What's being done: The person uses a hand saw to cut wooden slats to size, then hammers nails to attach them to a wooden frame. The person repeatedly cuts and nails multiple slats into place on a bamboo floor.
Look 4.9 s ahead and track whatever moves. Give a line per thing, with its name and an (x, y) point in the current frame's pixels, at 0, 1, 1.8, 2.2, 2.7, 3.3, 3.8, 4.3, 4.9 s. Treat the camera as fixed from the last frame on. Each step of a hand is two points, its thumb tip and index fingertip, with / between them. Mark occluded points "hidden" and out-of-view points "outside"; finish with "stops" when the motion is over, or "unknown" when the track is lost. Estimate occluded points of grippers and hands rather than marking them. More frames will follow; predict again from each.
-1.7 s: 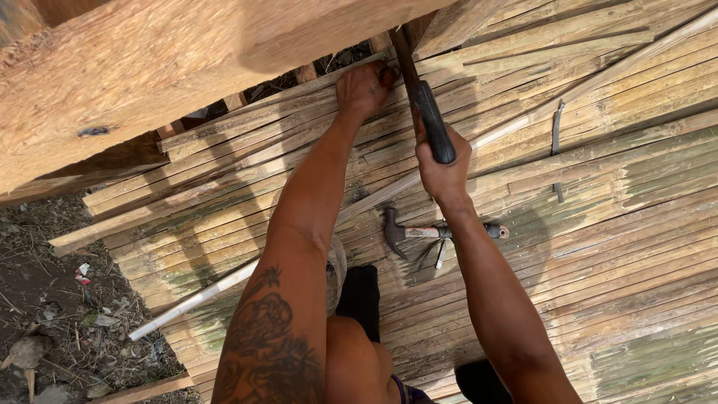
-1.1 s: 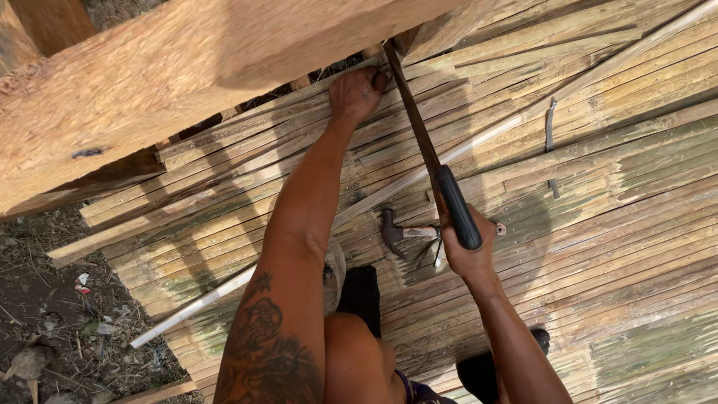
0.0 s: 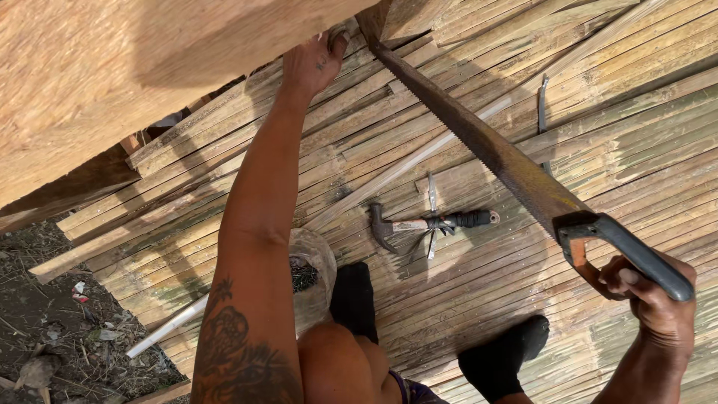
hand saw: (527, 185) (503, 90) stops
claw hammer: (421, 224) (409, 236) (315, 214) (343, 188) (366, 119) (408, 100) hidden hidden (385, 61)
short bamboo slat: (241, 97) (257, 93) (232, 102) stops
left hand: (337, 39)/(325, 29) (332, 67)/(326, 52) (293, 264)/(293, 249) (287, 255)/(289, 255) (286, 167)/(292, 161) (346, 37)/(348, 31) (342, 48)/(338, 42) (331, 61)/(320, 56) (324, 79)/(321, 68)
right hand: (613, 273)/(606, 277) (420, 241)/(417, 220) (313, 205)/(323, 204) (333, 178)/(341, 178) (371, 140)/(369, 128) (422, 126)/(426, 113) (396, 111)/(394, 101) (419, 96)/(424, 103) (395, 83)/(404, 86)

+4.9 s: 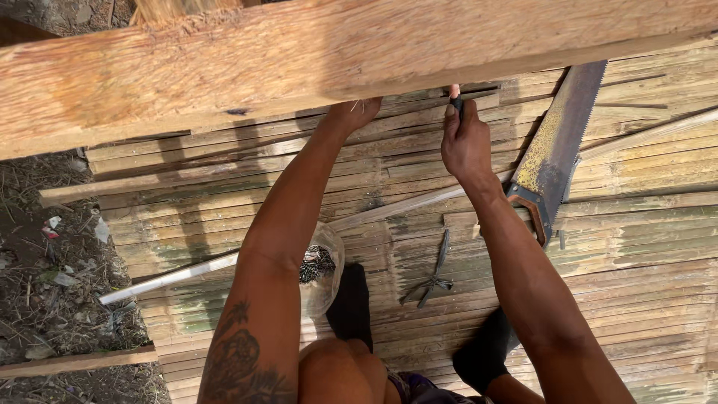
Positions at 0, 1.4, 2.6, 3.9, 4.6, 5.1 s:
claw hammer: (455, 97) (403, 122) (390, 97) (385, 89) (341, 137) (336, 125)
left hand: (378, 92)/(377, 82) (310, 239)/(312, 239) (355, 77)/(349, 64) (311, 123)/(317, 111) (305, 245)/(308, 226) (249, 121)/(257, 116)
right hand: (451, 117)/(455, 122) (405, 145)/(413, 144) (388, 109)/(395, 112) (387, 111)/(396, 111) (356, 161)/(364, 156) (352, 148)/(362, 145)

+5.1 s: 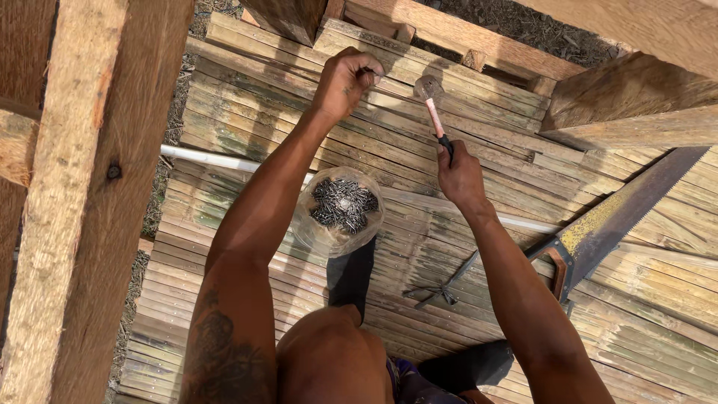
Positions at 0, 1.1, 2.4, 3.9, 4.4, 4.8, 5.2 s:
claw hammer: (436, 121) (429, 67) (442, 102) (435, 116) (372, 39) (351, 22) (366, 5)
left hand: (372, 75)/(383, 75) (391, 81)/(363, 45) (362, 87)/(364, 98) (342, 165)/(349, 163) (335, 29)/(333, 24) (336, 23)/(333, 26) (332, 50)/(319, 37)
right hand: (440, 148)/(447, 151) (433, 106)/(440, 110) (441, 125)/(448, 129) (437, 141)/(444, 146) (391, 84)/(392, 72) (369, 69)/(377, 65) (373, 41)/(375, 34)

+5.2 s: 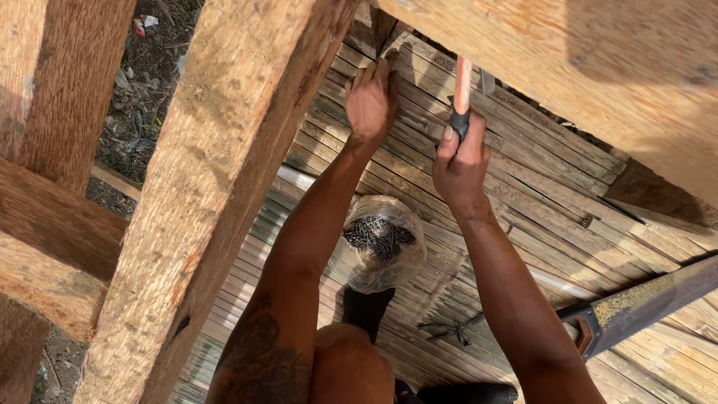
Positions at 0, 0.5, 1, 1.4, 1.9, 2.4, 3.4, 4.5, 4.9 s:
hand saw: (645, 305) (645, 305) (645, 305) (645, 305) (641, 323) (664, 357) (589, 326) (603, 288) (568, 303)
claw hammer: (462, 90) (440, 61) (467, 135) (476, 241) (504, 263) stops
bamboo slat: (459, 153) (459, 153) (459, 153) (459, 153) (515, 180) (557, 190) (557, 178) (553, 173) (537, 148)
left hand: (395, 78)/(383, 58) (382, 100)/(377, 86) (379, 104)/(388, 88) (441, 161)/(464, 154) (537, 198)/(554, 193) (534, 185)/(572, 177) (554, 192)/(566, 177) (598, 227)/(602, 201) (619, 221)/(606, 201)
right hand: (452, 110)/(455, 99) (438, 111)/(440, 113) (472, 169)/(479, 160) (494, 273)/(506, 261) (548, 328)/(574, 348) (614, 368)/(612, 371) outside (570, 344)/(562, 350) (524, 350)/(524, 355)

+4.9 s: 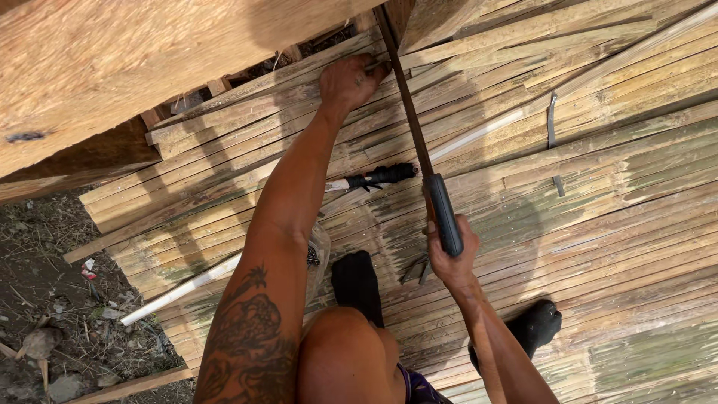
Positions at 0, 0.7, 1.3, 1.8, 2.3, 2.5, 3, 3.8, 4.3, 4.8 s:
hand saw: (424, 157) (410, 106) (424, 140) (410, 109) (412, 107) (427, 158) (412, 100) (381, 90) (411, 149) (393, 164)
bamboo slat: (286, 99) (283, 108) (283, 114) (296, 118) (295, 135) (292, 127) (281, 114) (280, 172) (203, 133) (271, 109)
long pale bamboo strip: (247, 182) (247, 182) (247, 182) (247, 182) (247, 182) (247, 182) (247, 182) (207, 253) (252, 175) (252, 175)
left hand: (386, 66)/(375, 61) (385, 72)/(371, 68) (389, 65)/(369, 60) (385, 82)/(371, 75) (387, 71)/(377, 78) (385, 67)/(375, 78) (391, 76)/(379, 65) (326, 141)/(324, 117) (246, 95)/(231, 64) (308, 68)/(305, 47)
right hand: (432, 225)/(441, 227) (417, 180)/(419, 177) (429, 191)/(427, 186) (414, 161)/(416, 159) (423, 170)/(422, 168) (438, 200)/(437, 179) (423, 155)/(424, 151) (406, 135)/(413, 127) (500, 205)/(487, 194) (417, 177)/(411, 170)

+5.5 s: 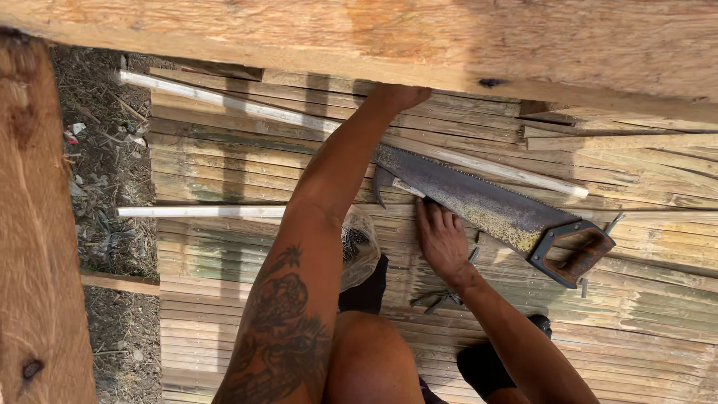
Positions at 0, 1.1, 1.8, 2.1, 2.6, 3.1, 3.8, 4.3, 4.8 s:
claw hammer: (413, 190) (424, 179) (514, 147) (543, 157) (559, 66) (597, 52) (550, 110) (422, 129) (421, 139)
bamboo slat: (365, 83) (388, 49) (388, 49) (402, 55) (421, 61) hidden hidden (406, 55) (406, 55)
left hand: (429, 75)/(434, 59) (325, 231)/(331, 223) (443, 102)/(451, 95) (492, 81)/(496, 74) (521, 79)/(522, 65) (497, 76)/(498, 64) (448, 102)/(462, 87) (349, 240)/(353, 232) (354, 228)/(353, 223)
right hand: (431, 237)/(424, 201) (412, 156)/(410, 166) (506, 173)/(510, 159) (535, 189)/(546, 175) (516, 173)/(520, 165) (534, 157)/(526, 152) (534, 130)/(540, 131) (433, 162)/(442, 154) (435, 176)/(443, 157)

